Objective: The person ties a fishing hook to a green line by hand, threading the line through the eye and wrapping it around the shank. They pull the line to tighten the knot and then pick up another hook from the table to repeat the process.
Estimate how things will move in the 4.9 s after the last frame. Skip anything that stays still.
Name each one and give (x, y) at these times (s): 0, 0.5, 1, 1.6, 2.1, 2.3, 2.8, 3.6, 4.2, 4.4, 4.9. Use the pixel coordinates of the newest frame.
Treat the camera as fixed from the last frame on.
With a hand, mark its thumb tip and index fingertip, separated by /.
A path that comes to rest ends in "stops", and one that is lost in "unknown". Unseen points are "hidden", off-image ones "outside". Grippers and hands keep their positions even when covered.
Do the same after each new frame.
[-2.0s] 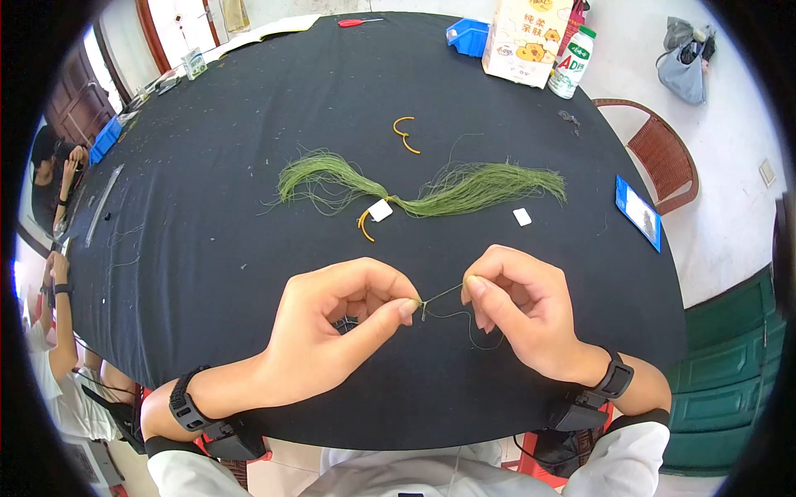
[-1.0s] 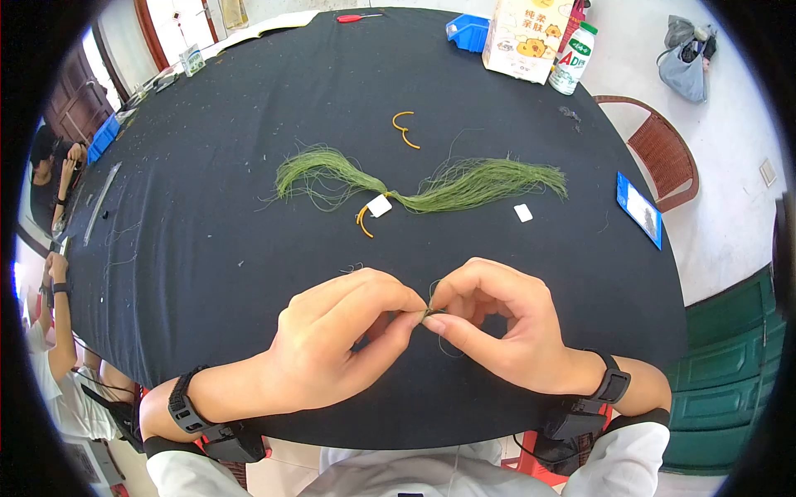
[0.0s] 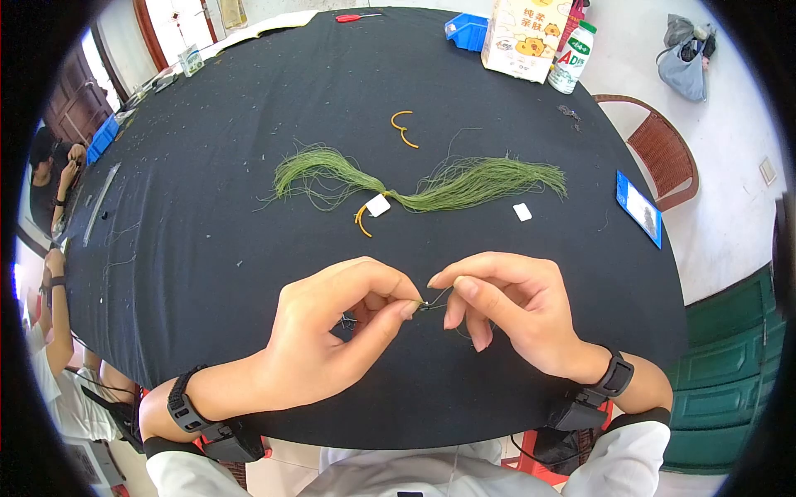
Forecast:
small metal fishing hook: (424, 304) (416, 293) (426, 311) (428, 315) (415, 291) (416, 291) (426, 306) (434, 326) (438, 332) (435, 333) (437, 338)
single strand of green fishing line: (439, 301) (423, 318) (417, 323) (447, 311) (424, 312) (432, 314) (438, 322) (442, 326) stops
left hand: (398, 307)/(407, 299) (395, 299)/(400, 286) (403, 313)/(411, 303) (402, 319)/(410, 309) (392, 296)/(400, 287) (393, 297)/(400, 288) (405, 316)/(411, 304) (411, 334)/(419, 324) (417, 338)/(424, 326) (416, 338)/(422, 332) (419, 341)/(424, 335)
right hand: (466, 279)/(435, 284) (441, 332)/(439, 326) (422, 336)/(404, 345) (455, 316)/(424, 304) (445, 329)/(437, 342) (457, 320)/(444, 338) (468, 316)/(462, 318) (466, 339)/(475, 338) (462, 345)/(478, 340) (461, 350)/(476, 346) (459, 354)/(473, 346)

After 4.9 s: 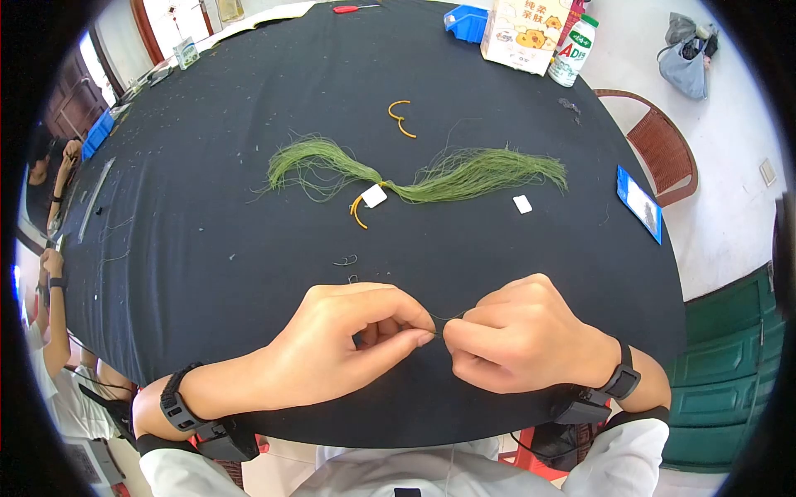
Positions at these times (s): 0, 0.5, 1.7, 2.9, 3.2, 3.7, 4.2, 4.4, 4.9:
small metal fishing hook: (435, 334) (434, 335) (427, 324) stops
single strand of green fishing line: (444, 319) (444, 318) (432, 329) (460, 349) stops
left hand: (417, 338)/(422, 331) (411, 340)/(420, 334) (406, 327)/(417, 319) (408, 337)/(421, 322) (409, 330)/(415, 316) (417, 331)/(422, 324) (401, 319)/(410, 312) (407, 325)/(414, 306) (408, 327)/(416, 317)
right hand: (458, 350)/(472, 343) (459, 354)/(473, 349) (438, 329)/(427, 331) (443, 324)/(437, 327) (441, 320)/(434, 323) stops

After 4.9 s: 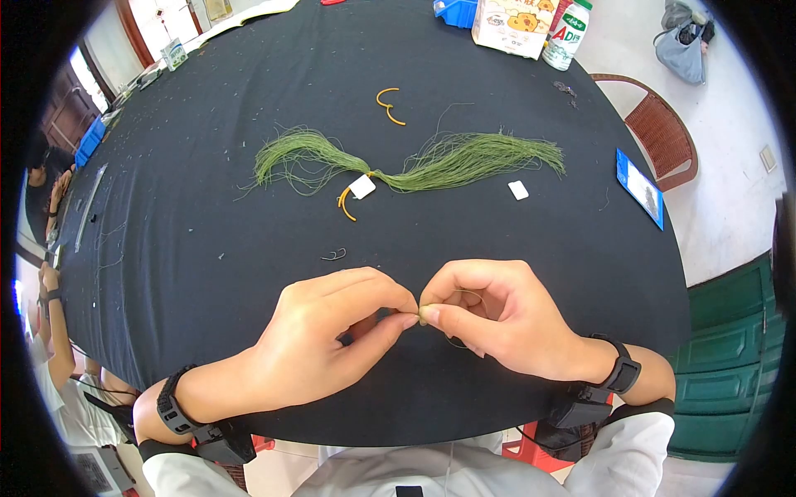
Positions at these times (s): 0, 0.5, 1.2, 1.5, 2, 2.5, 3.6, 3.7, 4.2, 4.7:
single strand of green fishing line: (455, 343) (452, 339) (448, 300) (447, 300) (425, 310) (425, 309) (417, 305) (417, 306) (426, 307) (421, 356)
left hand: (400, 323)/(407, 312) (391, 317)/(401, 307) (404, 311)/(411, 300) (399, 315)/(406, 307) (397, 312)/(403, 306) (398, 306)/(405, 297) (399, 307)/(403, 306) (401, 307)/(404, 306) (400, 309)/(405, 305) (392, 319)/(398, 314)
right hand: (429, 317)/(425, 316) (427, 312)/(423, 312) (435, 309)/(428, 305) (434, 311)/(428, 304) (432, 302)/(424, 297) (438, 291)/(435, 294) (435, 310)/(429, 297) (437, 312)/(431, 300) (439, 283)/(434, 284) (415, 319)/(396, 338)

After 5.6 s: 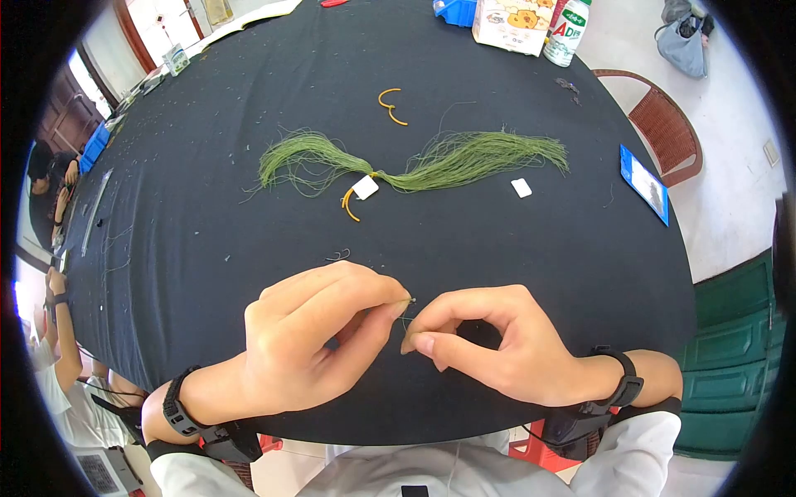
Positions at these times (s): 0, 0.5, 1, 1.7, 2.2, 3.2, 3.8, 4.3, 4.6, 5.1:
small metal fishing hook: (412, 299) (411, 295) (409, 295) (408, 293) (407, 294) (422, 312) (414, 306) (422, 313) (417, 306) (424, 323)
single strand of green fishing line: (405, 321) (407, 319) (427, 323) (410, 315) (406, 315) (414, 290) (416, 299) (425, 309) stops
left hand: (382, 307)/(396, 295) (378, 306)/(394, 295) (384, 305)/(390, 295) (384, 301)/(394, 286) (382, 301)/(392, 289) (389, 316)/(406, 306) (385, 313)/(398, 301) (390, 318)/(406, 312) (384, 314)/(398, 303) (394, 330)/(409, 320)
right hand: (420, 341)/(411, 344) (433, 323)/(419, 330) (450, 294)/(436, 302) (436, 320)/(426, 327) (427, 338)/(417, 335) (450, 298)/(436, 291) (440, 320)/(426, 310) (446, 303)/(443, 296) (446, 323)/(441, 315) (443, 308)/(440, 303)

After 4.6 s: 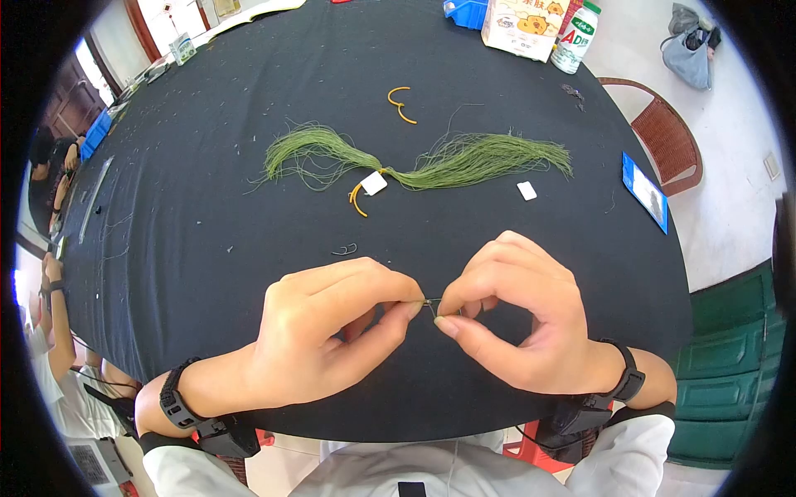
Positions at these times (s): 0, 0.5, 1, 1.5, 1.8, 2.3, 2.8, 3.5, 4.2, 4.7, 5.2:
small metal fishing hook: (428, 302) (435, 319) (426, 302) (426, 301) (428, 307) (429, 309) (433, 322) (432, 322) (430, 314) (438, 337) (430, 316)
single strand of green fishing line: (434, 308) (432, 303) (432, 306) (430, 304) (432, 306) (433, 305) (434, 306) (423, 329) (433, 296) (433, 316) (421, 332)
left hand: (394, 309)/(410, 298) (404, 325)/(420, 315) (392, 310)/(409, 295) (392, 308)/(408, 297) (398, 310)/(416, 303) (398, 314)/(417, 304) (403, 324)/(419, 314) (397, 321)/(414, 312) (392, 318)/(416, 308) (400, 332)/(426, 324) (397, 314)/(413, 308)
right hand: (456, 320)/(452, 312) (454, 304)/(452, 299) (443, 338)/(447, 325) (452, 322)/(444, 314) (448, 317)/(451, 308) (461, 306)/(452, 302) (454, 296)/(445, 289) (430, 330)/(406, 338) (460, 322)/(452, 309) (451, 311)/(435, 299) (427, 348)/(404, 346)

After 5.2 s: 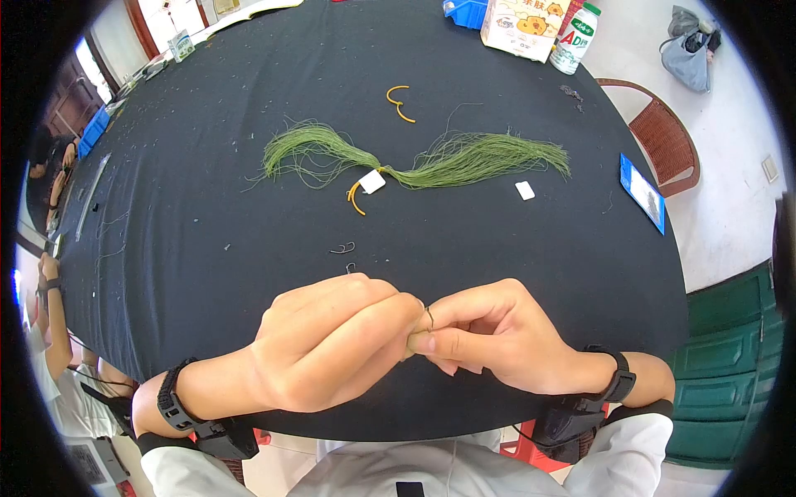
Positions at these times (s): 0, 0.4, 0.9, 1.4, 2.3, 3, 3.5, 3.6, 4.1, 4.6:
small metal fishing hook: (429, 314) (422, 299) (436, 321) (444, 331) (437, 328) (432, 317) (438, 339) (437, 339) (429, 318) (440, 339)
single strand of green fishing line: (419, 331) (424, 313) (428, 294) (438, 309) (422, 309) (431, 324) (428, 301) (429, 311) (421, 333) (439, 308)
left hand: (396, 313)/(412, 306) (392, 298)/(411, 292) (400, 325)/(422, 315) (411, 331)/(432, 320) (395, 324)/(421, 318) (391, 315)/(415, 308) (397, 329)/(424, 329) (400, 328)/(424, 326) (387, 316)/(406, 309) (396, 330)/(424, 328)
right hand: (426, 347)/(403, 345) (421, 343)/(418, 339) (468, 309)/(458, 303) (453, 304)/(450, 291) (428, 337)/(410, 331) (444, 342)/(440, 336) (456, 308)/(442, 292) (447, 317)/(432, 303) (422, 368)/(414, 355) (468, 325)/(460, 297)

